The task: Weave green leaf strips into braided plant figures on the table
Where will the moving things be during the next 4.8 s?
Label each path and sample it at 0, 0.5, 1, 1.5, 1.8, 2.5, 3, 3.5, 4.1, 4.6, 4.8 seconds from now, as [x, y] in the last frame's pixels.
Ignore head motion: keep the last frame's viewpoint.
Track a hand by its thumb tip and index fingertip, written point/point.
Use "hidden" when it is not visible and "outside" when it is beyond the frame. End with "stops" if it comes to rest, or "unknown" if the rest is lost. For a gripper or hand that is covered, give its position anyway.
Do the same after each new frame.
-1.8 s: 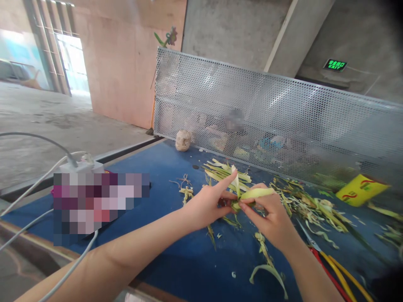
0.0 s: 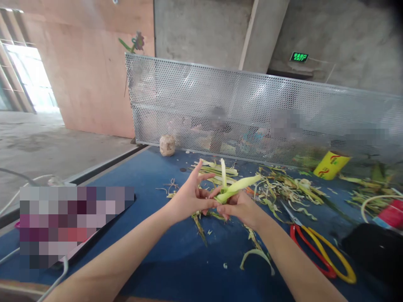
woven green leaf strips: [225, 195] [239, 179] [225, 188] [210, 181] [207, 190] [207, 186] [216, 191] [213, 198] [210, 195] [211, 192] [220, 188]
left hand: [219, 204]/[200, 157] [221, 202]/[202, 167] [221, 194]/[200, 161] [215, 187]/[184, 154] [219, 193]/[194, 160] [217, 184]/[207, 167] [222, 194]/[210, 171] [218, 189]/[216, 176] [216, 188]/[195, 162] [209, 183]/[191, 155] [213, 189]/[192, 159]
right hand: [215, 210]/[211, 198] [238, 176]/[237, 176] [230, 180]/[221, 182] [221, 187]/[220, 182] [219, 190]/[219, 188] [233, 192]/[224, 186] [223, 181]/[220, 182] [225, 180]/[219, 185] [212, 196]/[208, 202] [208, 194]/[209, 199] [213, 192]/[215, 189]

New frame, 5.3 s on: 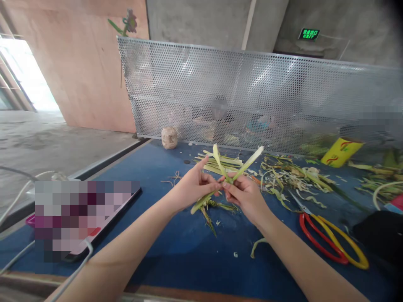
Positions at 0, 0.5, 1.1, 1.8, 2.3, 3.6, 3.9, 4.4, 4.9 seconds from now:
woven green leaf strips: [227, 180] [226, 179] [215, 180] [215, 176] [217, 183] [226, 176] [228, 177] [223, 179] [223, 182]
left hand: [221, 187]/[210, 158] [227, 191]/[213, 168] [228, 185]/[216, 160] [222, 176]/[202, 154] [223, 174]/[208, 153] [227, 184]/[209, 159] [229, 186]/[212, 163] [224, 181]/[197, 152] [232, 186]/[212, 153]
right hand: [221, 183]/[219, 182] [227, 176]/[228, 180] [224, 180]/[221, 175] [230, 182]/[227, 172] [220, 179]/[213, 179] [223, 176]/[221, 179] [226, 174]/[220, 178] [225, 175]/[217, 168] [228, 177]/[220, 176]

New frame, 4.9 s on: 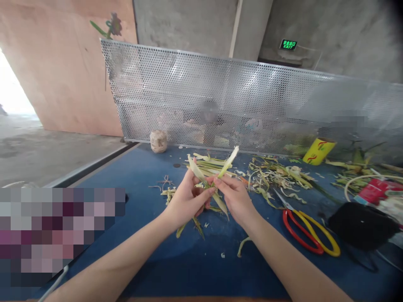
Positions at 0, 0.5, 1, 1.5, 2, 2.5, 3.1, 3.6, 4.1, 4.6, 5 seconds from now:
left hand: [218, 188]/[199, 158] [213, 188]/[194, 157] [211, 187]/[196, 156] [212, 184]/[199, 163] [206, 177]/[206, 168] [207, 179]/[194, 157] [208, 184]/[199, 159] [205, 189]/[203, 157] [209, 197]/[206, 173] [216, 205]/[212, 181] [212, 199]/[208, 179]
right hand: [214, 180]/[207, 179] [211, 185]/[208, 185] [210, 195]/[223, 213] [213, 196]/[225, 214] [210, 195]/[206, 217] [209, 186]/[208, 186] [207, 189]/[209, 199] [203, 193]/[207, 201] [209, 194]/[209, 199] [210, 191]/[207, 193] [214, 181]/[205, 186]

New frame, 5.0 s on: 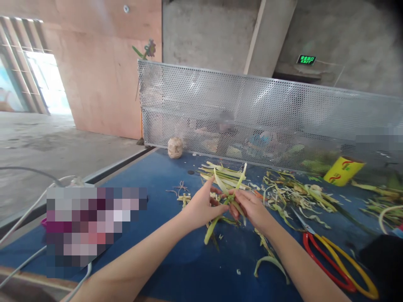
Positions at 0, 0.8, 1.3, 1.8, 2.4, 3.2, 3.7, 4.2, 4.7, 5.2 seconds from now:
woven green leaf strips: [229, 197] [221, 193] [215, 194] [220, 193] [222, 194] [227, 193] [218, 193] [222, 193] [222, 192] [221, 199]
left hand: [230, 209]/[226, 188] [225, 195]/[205, 169] [220, 188]/[203, 174] [223, 193]/[209, 175] [224, 193]/[212, 173] [226, 197]/[218, 171] [217, 193]/[211, 170] [225, 197]/[212, 173] [224, 200]/[213, 174] [222, 204]/[219, 170]
right hand: [233, 191]/[222, 195] [229, 196]/[224, 183] [225, 208]/[216, 204] [224, 207]/[217, 207] [230, 199]/[226, 200] [230, 193]/[233, 198] [225, 205]/[224, 210] [228, 206]/[228, 209] [225, 206]/[224, 208] [228, 202]/[227, 203]

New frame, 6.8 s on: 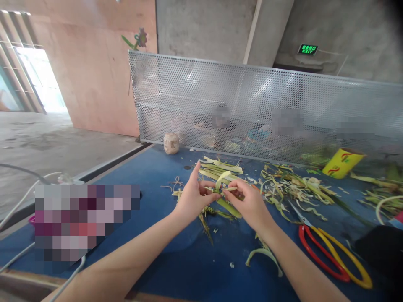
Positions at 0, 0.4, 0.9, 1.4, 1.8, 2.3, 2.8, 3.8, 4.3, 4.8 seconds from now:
woven green leaf strips: [221, 191] [220, 191] [214, 196] [222, 194] [218, 191] [221, 192] [223, 194] [224, 191] [225, 189] [226, 187]
left hand: [222, 195]/[198, 163] [218, 192]/[195, 161] [210, 190]/[189, 157] [225, 198]/[209, 163] [222, 191]/[210, 168] [228, 197]/[219, 174] [226, 200]/[217, 168] [225, 199]/[217, 166] [226, 197]/[215, 166] [225, 194]/[213, 165]
right hand: [225, 191]/[227, 194] [227, 193]/[230, 181] [222, 201]/[212, 196] [232, 191]/[227, 172] [233, 187]/[229, 178] [227, 194]/[222, 183] [228, 198]/[233, 201] [231, 191]/[232, 196] [230, 190]/[228, 192] [234, 186]/[235, 187]

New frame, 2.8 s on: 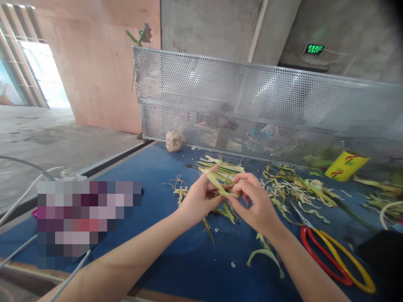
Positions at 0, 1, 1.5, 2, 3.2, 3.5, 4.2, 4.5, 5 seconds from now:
woven green leaf strips: [225, 193] [227, 190] [228, 188] [229, 186] [231, 188] [232, 190] [235, 189] [240, 182] [224, 191]
left hand: [229, 199]/[219, 167] [227, 198]/[220, 164] [228, 196]/[218, 164] [227, 193]/[216, 164] [229, 193]/[215, 163] [230, 196]/[215, 166] [227, 192]/[204, 163] [229, 194]/[213, 170] [232, 199]/[222, 165]
right hand: [231, 197]/[236, 200] [233, 190]/[235, 195] [233, 189]/[231, 191] [237, 185]/[238, 186] [224, 196]/[234, 168] [222, 198]/[219, 188] [223, 195]/[225, 188] [237, 180]/[237, 180] [226, 190]/[221, 188]

